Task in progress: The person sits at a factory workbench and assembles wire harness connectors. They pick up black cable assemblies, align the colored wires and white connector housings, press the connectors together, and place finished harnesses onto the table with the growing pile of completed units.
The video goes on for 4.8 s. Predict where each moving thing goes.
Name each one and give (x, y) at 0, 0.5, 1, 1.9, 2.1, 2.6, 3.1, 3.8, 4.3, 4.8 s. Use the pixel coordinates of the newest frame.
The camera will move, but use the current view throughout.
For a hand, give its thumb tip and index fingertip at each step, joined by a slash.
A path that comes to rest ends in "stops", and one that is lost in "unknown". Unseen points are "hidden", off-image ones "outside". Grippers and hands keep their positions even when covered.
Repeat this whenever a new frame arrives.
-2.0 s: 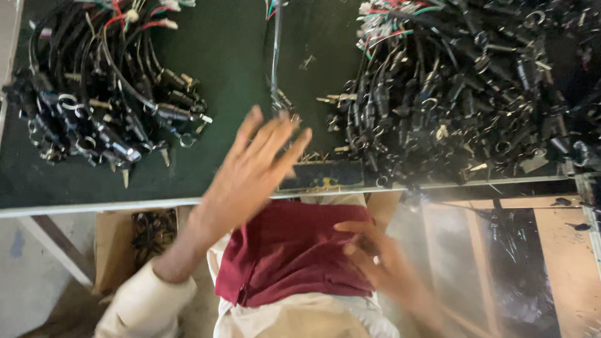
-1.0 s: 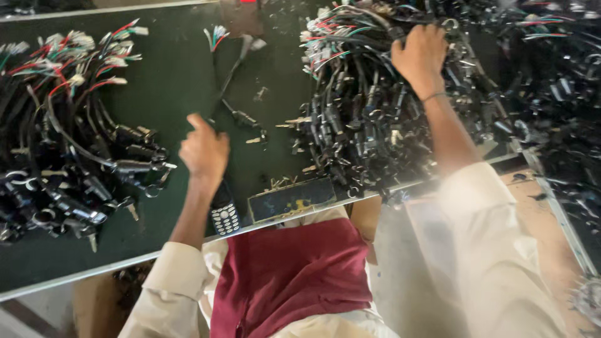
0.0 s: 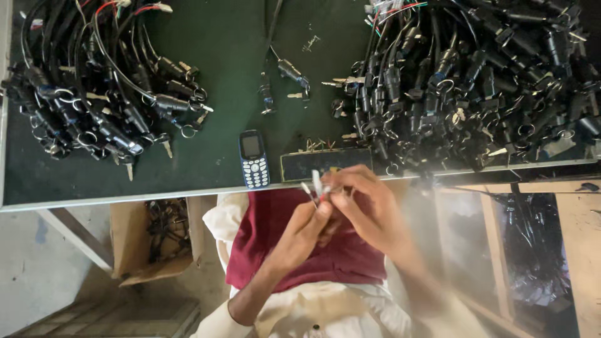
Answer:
black key-switch wire harness: (321, 208) (312, 226) (301, 228) (301, 232) (302, 235) (309, 234) (308, 235) (309, 236) (285, 276) (299, 258)
left hand: (324, 199)/(332, 221) (328, 225)/(334, 232) (322, 227)/(324, 235) (324, 233)/(328, 240) (321, 231)/(325, 235) (334, 237)/(336, 237) (334, 241)/(339, 242) (327, 240)/(327, 244) (170, 245)/(187, 254) (304, 271)/(312, 238)
right hand: (342, 201)/(333, 185) (334, 209)/(325, 207) (323, 221)/(319, 220) (340, 221)/(332, 214) (336, 223)/(331, 222) (345, 221)/(341, 223) (340, 230)/(339, 228) (337, 231)/(334, 232) (323, 298)/(311, 284) (317, 279)/(315, 257)

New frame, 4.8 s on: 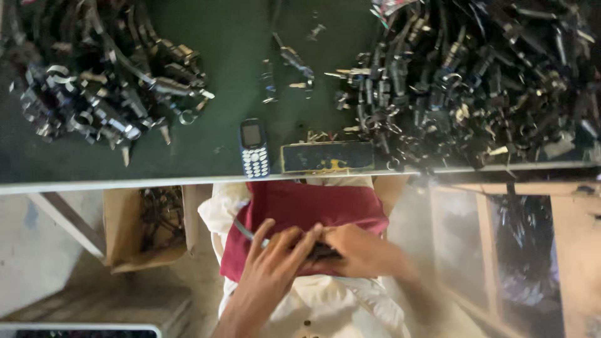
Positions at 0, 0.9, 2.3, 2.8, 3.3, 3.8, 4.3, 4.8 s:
black key-switch wire harness: (296, 248) (296, 229) (277, 229) (278, 61) stops
black key-switch wire harness: hidden hidden hidden hidden (466, 4) outside (299, 196) (315, 198)
left hand: (300, 262)/(309, 229) (322, 250)/(327, 221) (310, 240)/(324, 219) (271, 181)/(283, 166) (321, 239)/(330, 231) (325, 235)/(334, 218) (302, 178)/(316, 172) (327, 205)/(328, 195)
right hand: (312, 269)/(311, 249) (391, 216)/(417, 163) (340, 229)/(358, 182) (454, 178)/(448, 166) (469, 32)/(485, 9) outside (330, 192)/(321, 187) (324, 186)/(319, 174)

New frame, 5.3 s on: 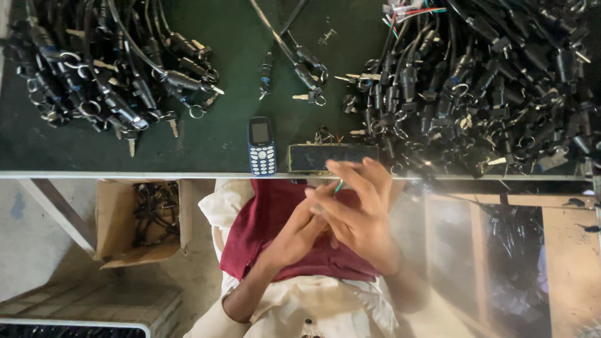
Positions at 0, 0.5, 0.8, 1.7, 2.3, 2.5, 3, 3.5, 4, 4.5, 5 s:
black key-switch wire harness: (327, 207) (319, 204) (325, 209) (326, 216) (325, 218) (325, 219) (314, 215) (324, 221) (327, 236) (318, 239) (306, 252)
left hand: (330, 212)/(341, 188) (325, 194)/(336, 197) (330, 203)/(338, 207) (330, 210)/(336, 221) (327, 211)/(335, 221) (329, 214)/(335, 225) (308, 217)/(310, 229) (210, 217)/(180, 201) (332, 248)/(343, 217) (335, 243)/(330, 235) (331, 260)/(344, 239)
right hand: (319, 204)/(313, 192) (366, 197)/(360, 194) (338, 199)/(334, 181) (345, 204)/(342, 196) (341, 206)/(336, 203) (346, 206)/(343, 207) (338, 249)/(319, 212) (353, 248)/(341, 225) (367, 226)/(364, 226) (366, 249)/(354, 232) (400, 206)/(421, 173)

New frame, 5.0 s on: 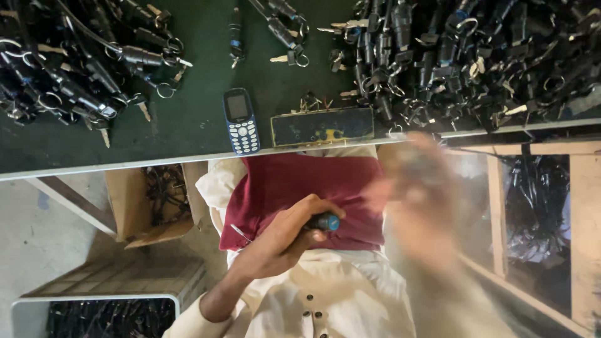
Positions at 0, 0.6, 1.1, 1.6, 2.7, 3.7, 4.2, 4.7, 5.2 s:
black key-switch wire harness: (300, 225) (308, 219) (300, 226) (248, 9) stops
black key-switch wire harness: hidden hidden hidden hidden (302, 129) (298, 186) stops
left hand: (321, 234)/(332, 212) (325, 223)/(326, 213) (318, 233)/(326, 201) (246, 122)/(281, 77) (301, 120)/(292, 98) (314, 186)/(321, 195) (321, 193)/(328, 187) (315, 191)/(320, 184) (318, 193)/(321, 187)
right hand: (390, 174)/(415, 133) (359, 207)/(372, 179) (351, 216)/(365, 176) (495, 168)/(488, 146) (312, 184)/(310, 162) (338, 174)/(337, 172) (323, 187)/(320, 169) (329, 176)/(317, 172) (321, 182)/(315, 184)

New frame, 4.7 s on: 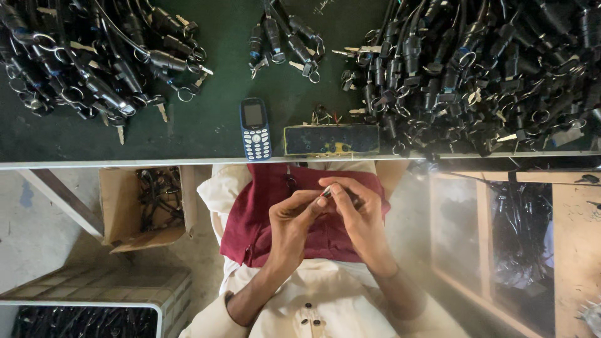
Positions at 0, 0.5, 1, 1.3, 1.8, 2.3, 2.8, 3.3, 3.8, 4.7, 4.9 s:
black key-switch wire harness: (308, 197) (308, 198) (309, 200) (309, 199) (309, 197) (314, 200) (301, 229) (309, 225) (319, 209) (335, 216) (335, 214)
left hand: (321, 202)/(325, 195) (323, 204)/(326, 198) (324, 204)/(327, 202) (323, 202)/(329, 201) (330, 203)/(331, 204) (314, 203)/(321, 208) (223, 210)/(202, 192) (321, 248)/(329, 210) (337, 218)/(334, 203) (353, 220)/(352, 201) (352, 222)/(351, 206)
right hand: (335, 188)/(324, 184) (326, 194)/(320, 195) (332, 193)/(326, 196) (332, 196)/(327, 197) (333, 192)/(332, 199) (339, 232)/(326, 193) (331, 249)/(319, 225) (351, 240)/(342, 213) (342, 216)/(347, 209) (394, 197)/(356, 172) (392, 202)/(376, 184)

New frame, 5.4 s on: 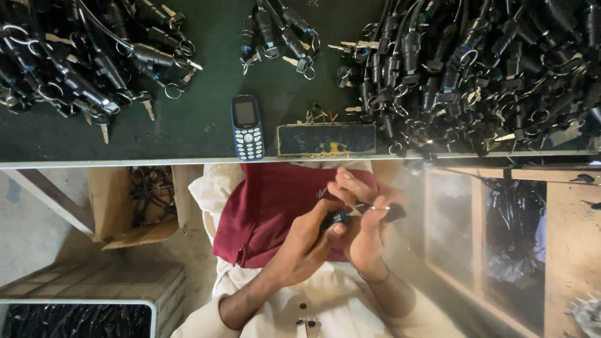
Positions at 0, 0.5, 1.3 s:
black key-switch wire harness: (329, 218) (316, 218) (274, 29)
left hand: (342, 223)/(343, 209) (343, 247)/(339, 202) (305, 180)/(312, 157)
right hand: (387, 209)/(367, 190) (353, 200)/(346, 185) (531, 108)/(527, 112)

